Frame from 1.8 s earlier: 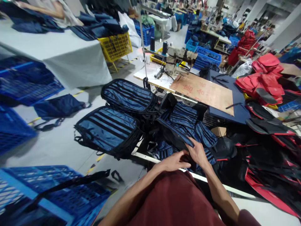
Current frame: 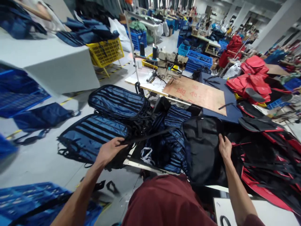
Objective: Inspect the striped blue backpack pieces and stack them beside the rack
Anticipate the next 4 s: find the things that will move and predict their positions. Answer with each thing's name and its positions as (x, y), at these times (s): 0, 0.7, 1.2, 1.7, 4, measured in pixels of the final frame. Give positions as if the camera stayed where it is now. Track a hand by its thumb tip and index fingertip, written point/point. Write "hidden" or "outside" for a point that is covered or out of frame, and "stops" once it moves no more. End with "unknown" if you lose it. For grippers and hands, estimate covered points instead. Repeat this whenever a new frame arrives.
striped blue backpack panel: (203, 149) (173, 144) (174, 160) (169, 151) (161, 145)
left hand: (128, 142)/(124, 139) (190, 159)/(186, 156) (159, 153)/(163, 155) (146, 150)/(152, 146) (100, 148)/(100, 157)
right hand: (222, 131)/(219, 137) (193, 151)/(189, 142) (187, 170)/(182, 159) (193, 147)/(191, 148) (170, 136)/(174, 133)

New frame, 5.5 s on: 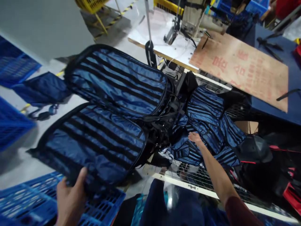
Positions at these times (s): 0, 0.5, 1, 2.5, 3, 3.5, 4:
striped blue backpack panel: hidden (188, 130) (211, 193) outside outside outside outside
right hand: (188, 131)/(189, 132) (198, 125)/(198, 126) (236, 193)/(233, 204) outside outside outside outside

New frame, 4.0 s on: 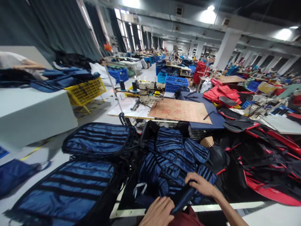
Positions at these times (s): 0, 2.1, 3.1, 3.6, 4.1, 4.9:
striped blue backpack panel: (181, 198) (187, 181) (183, 185) (174, 200) (152, 197) (77, 194)
right hand: (189, 181)/(191, 182) (214, 150)/(211, 146) (205, 179)/(199, 165) (183, 178)/(177, 172) (164, 167)/(159, 159) (52, 161)/(55, 160)

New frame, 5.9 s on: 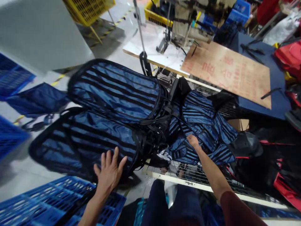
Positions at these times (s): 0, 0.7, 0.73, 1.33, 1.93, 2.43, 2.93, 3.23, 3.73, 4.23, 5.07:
striped blue backpack panel: (188, 143) (200, 142) (202, 144) (250, 174) (263, 197) (246, 190) (231, 187) (253, 184) outside outside outside
left hand: (123, 157)/(116, 148) (174, 174)/(172, 163) (181, 177)/(179, 165) (231, 201)/(221, 183) (242, 220)/(227, 216) (238, 202)/(229, 186) (267, 189)/(243, 165) (243, 199)/(224, 173) (151, 185)/(138, 173) (215, 194)/(207, 160) outside
right hand: (185, 137)/(187, 137) (212, 146)/(210, 144) (214, 148)/(212, 147) outside/(295, 196) outside (284, 169)/(267, 158) (236, 192)/(232, 168) (290, 171)/(267, 161) outside outside outside

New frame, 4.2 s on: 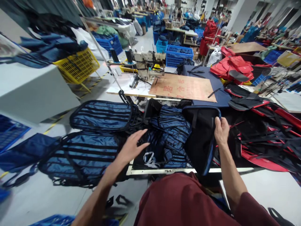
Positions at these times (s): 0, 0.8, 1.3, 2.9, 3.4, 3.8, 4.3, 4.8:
striped blue backpack panel: (201, 137) (177, 163) (171, 160) (186, 149) (180, 165) (168, 174) (133, 159) (94, 156)
left hand: (147, 141)/(146, 130) (167, 166)/(167, 165) (150, 158)/(151, 157) (142, 167)/(140, 166) (165, 165)/(167, 161) (131, 204)/(136, 187) (73, 178)/(75, 181) (73, 184)/(79, 179)
right hand: (217, 118)/(216, 122) (184, 164)/(186, 159) (181, 150)/(188, 149) unknown

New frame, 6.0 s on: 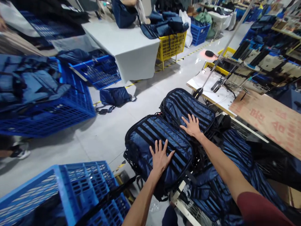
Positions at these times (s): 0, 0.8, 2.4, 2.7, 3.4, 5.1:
left hand: (173, 152)/(166, 141) (179, 167)/(172, 154) outside outside unknown
right hand: (181, 127)/(183, 118) (205, 144)/(205, 138) outside outside outside outside

